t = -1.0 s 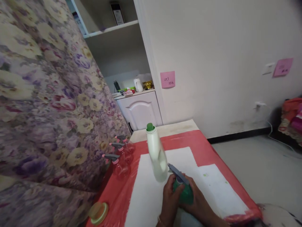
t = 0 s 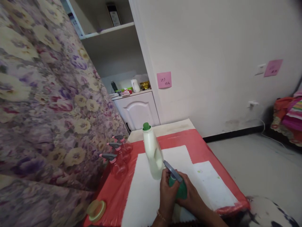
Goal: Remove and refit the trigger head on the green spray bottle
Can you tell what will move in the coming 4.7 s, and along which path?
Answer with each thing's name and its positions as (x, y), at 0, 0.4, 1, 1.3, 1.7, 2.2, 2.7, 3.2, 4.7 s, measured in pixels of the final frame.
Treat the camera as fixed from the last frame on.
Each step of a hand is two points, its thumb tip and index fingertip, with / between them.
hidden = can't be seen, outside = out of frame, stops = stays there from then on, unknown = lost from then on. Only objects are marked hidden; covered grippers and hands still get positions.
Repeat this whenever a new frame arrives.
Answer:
grey trigger spray head: (173, 172) (174, 173) (171, 167) (165, 166) (159, 166) (158, 167) (162, 169) (180, 195) (145, 191)
left hand: (180, 179)/(175, 173) (179, 178)/(175, 173) (177, 176)/(173, 169) (173, 173)/(169, 165) (168, 172)/(164, 162) (167, 173)/(163, 162) (172, 175)/(170, 163) (183, 206)/(187, 184) (135, 201)/(142, 192)
right hand: (177, 199)/(176, 172) (176, 198)/(176, 172) (176, 199)/(177, 172) (175, 200)/(177, 172) (175, 201)/(178, 173) (174, 200)/(178, 173) (175, 200)/(178, 173) (176, 201)/(177, 174) (179, 200)/(184, 175)

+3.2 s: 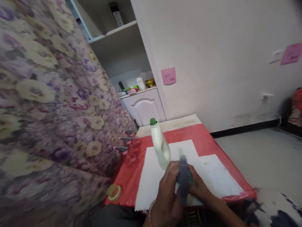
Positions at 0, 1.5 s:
grey trigger spray head: (183, 177) (152, 179)
left hand: (186, 185)/(189, 167) (145, 187)/(151, 179)
right hand: (182, 187)/(183, 164) (185, 187)/(189, 165)

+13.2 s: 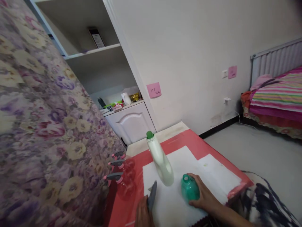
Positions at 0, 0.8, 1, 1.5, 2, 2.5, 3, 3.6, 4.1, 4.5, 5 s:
green spray bottle: (190, 189) (189, 188) (189, 189) (189, 188) (191, 188) (192, 188) (195, 190) (194, 194) stops
grey trigger spray head: (152, 195) (170, 164) (168, 164) (179, 166) (184, 171) (183, 170) (185, 170) (185, 171) (187, 169) stops
left hand: (145, 208)/(147, 196) (176, 172)/(170, 164) (175, 170)/(169, 162) (183, 171)/(177, 164) (187, 177)/(182, 168) (186, 179)/(183, 171) (187, 181)/(185, 172) (179, 179)/(182, 172) (187, 172)/(190, 172) stops
right hand: (190, 203)/(187, 175) (192, 203)/(187, 175) (191, 203)/(188, 175) (192, 203)/(188, 175) (194, 202)/(188, 175) (192, 202)/(188, 173) (189, 179)/(185, 173) (189, 181)/(181, 176) (190, 181)/(181, 173) (190, 182)/(183, 175) (191, 182)/(185, 176)

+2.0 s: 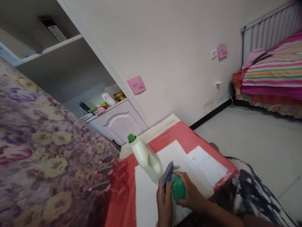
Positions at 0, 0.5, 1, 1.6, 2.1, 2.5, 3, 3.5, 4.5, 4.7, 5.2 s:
green spray bottle: (178, 189) (178, 188) (178, 194) (176, 200) stops
left hand: (170, 181)/(167, 171) (170, 182)/(168, 173) (171, 185)/(169, 174) (160, 186)/(164, 177) (167, 178)/(172, 177) (168, 178)/(171, 179) (168, 180)/(171, 177) (169, 181)/(171, 179) stops
right hand: (180, 202)/(174, 175) (179, 203)/(174, 174) (172, 184)/(169, 177) (170, 187)/(164, 181) (171, 187)/(163, 178) (171, 188)/(166, 180) (173, 187)/(168, 180) (173, 187)/(166, 180) (172, 189)/(166, 182) (171, 189)/(166, 182) (170, 189)/(170, 181)

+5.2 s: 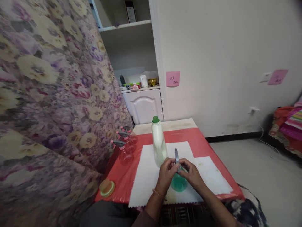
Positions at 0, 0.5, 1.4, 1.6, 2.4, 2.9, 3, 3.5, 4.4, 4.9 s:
green spray bottle: (178, 181) (179, 181) (180, 180) (179, 181) (179, 181) (179, 180) (178, 181) (179, 178) (180, 179) (146, 178)
grey trigger spray head: (177, 158) (177, 158) (177, 157) (177, 157) (177, 157) (177, 156) (176, 156) (176, 160) (177, 164) (136, 162)
left hand: (179, 164)/(179, 165) (179, 164)/(179, 164) (179, 164)/(179, 164) (179, 164)/(179, 164) (179, 163)/(179, 164) (179, 164)/(178, 164) (179, 163)/(178, 164) (174, 172)/(174, 165) (188, 191)/(178, 169) (150, 180)/(141, 170)
right hand: (176, 170)/(176, 165) (175, 170)/(178, 163) (177, 169)/(176, 163) (177, 167)/(177, 164) (176, 167)/(175, 164) (175, 167)/(175, 164) (175, 169)/(175, 163) (178, 184)/(182, 167) (186, 184)/(184, 168) (184, 190)/(180, 179)

